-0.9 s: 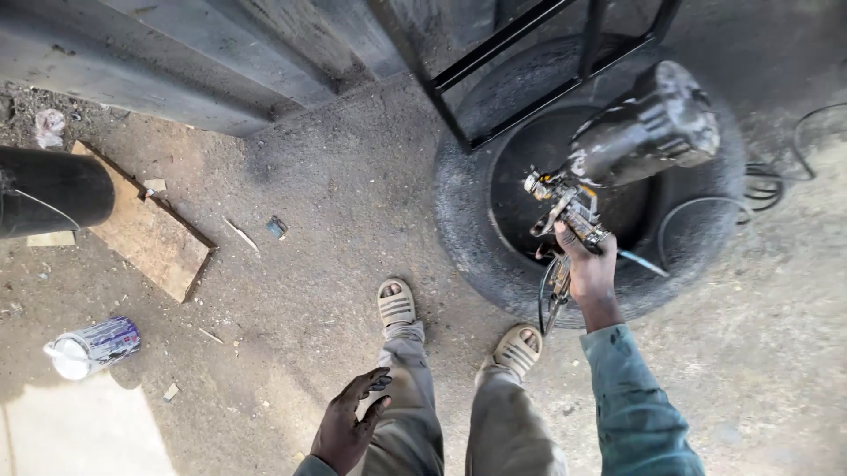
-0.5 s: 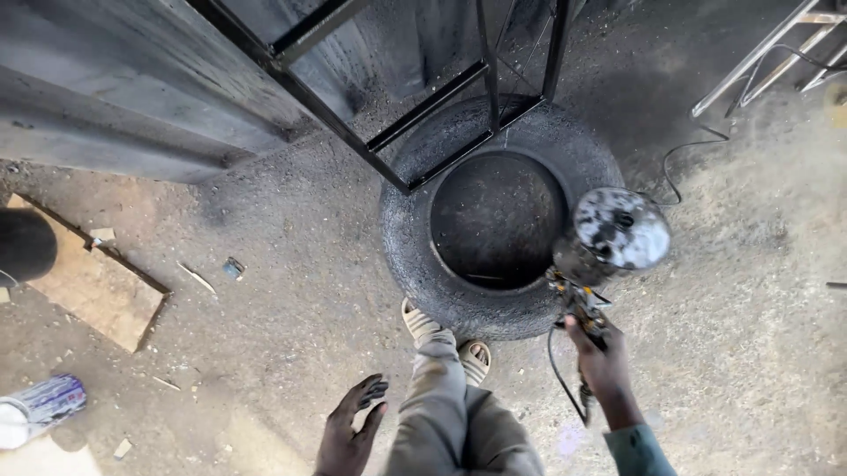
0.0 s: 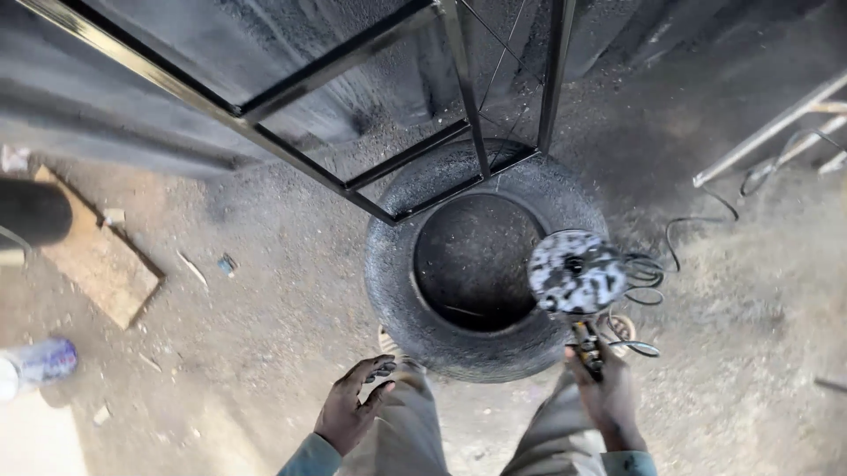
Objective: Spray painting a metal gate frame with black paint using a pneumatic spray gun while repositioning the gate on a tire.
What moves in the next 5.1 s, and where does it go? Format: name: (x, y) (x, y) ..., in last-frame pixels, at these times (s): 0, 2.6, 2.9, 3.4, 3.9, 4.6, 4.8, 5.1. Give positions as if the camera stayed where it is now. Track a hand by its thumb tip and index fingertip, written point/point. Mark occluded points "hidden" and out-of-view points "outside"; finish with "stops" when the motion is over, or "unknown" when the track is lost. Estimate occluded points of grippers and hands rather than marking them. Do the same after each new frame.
pneumatic spray gun with paint cup: (577, 294) (805, 208) (728, 93) (654, 49) (633, 52) (628, 65) (627, 64) (635, 57)
left hand: (391, 383)/(391, 359) (726, 251)/(704, 233) (622, 271)/(604, 262) (606, 150)/(597, 137) (594, 177)/(588, 161) (595, 178)/(589, 160) (595, 178)/(590, 159) (593, 185)/(586, 164)
right hand: (567, 352)/(581, 335) (701, 235)/(694, 231) (651, 151)/(656, 162) (600, 105)/(622, 98) (593, 106)/(609, 102) (596, 118)/(605, 115) (593, 115)/(603, 112) (608, 108)/(628, 110)

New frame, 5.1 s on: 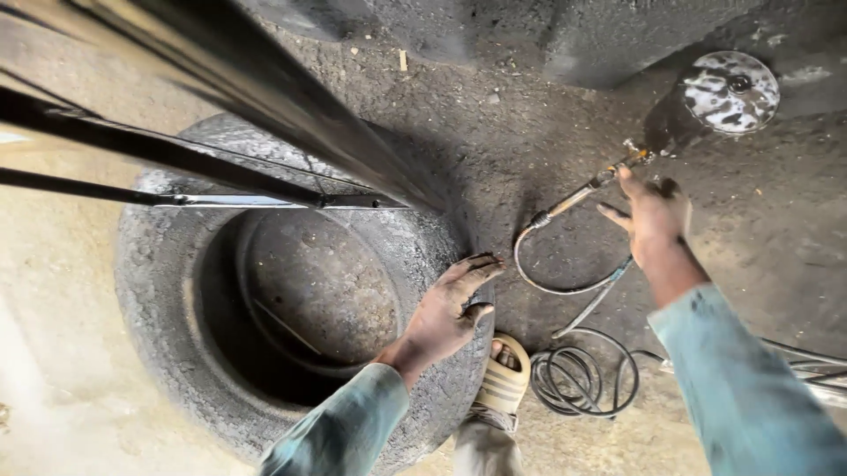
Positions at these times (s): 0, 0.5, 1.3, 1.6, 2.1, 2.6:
black metal gate frame: (199, 119) (199, 119) (199, 119) (199, 119) outside outside
left hand: (494, 307)/(504, 267) (389, 449)/(370, 374) unknown
right hand: (619, 172)/(650, 192) (537, 421)/(534, 405) (321, 442)/(340, 386) (292, 474)/(309, 403) outside outside

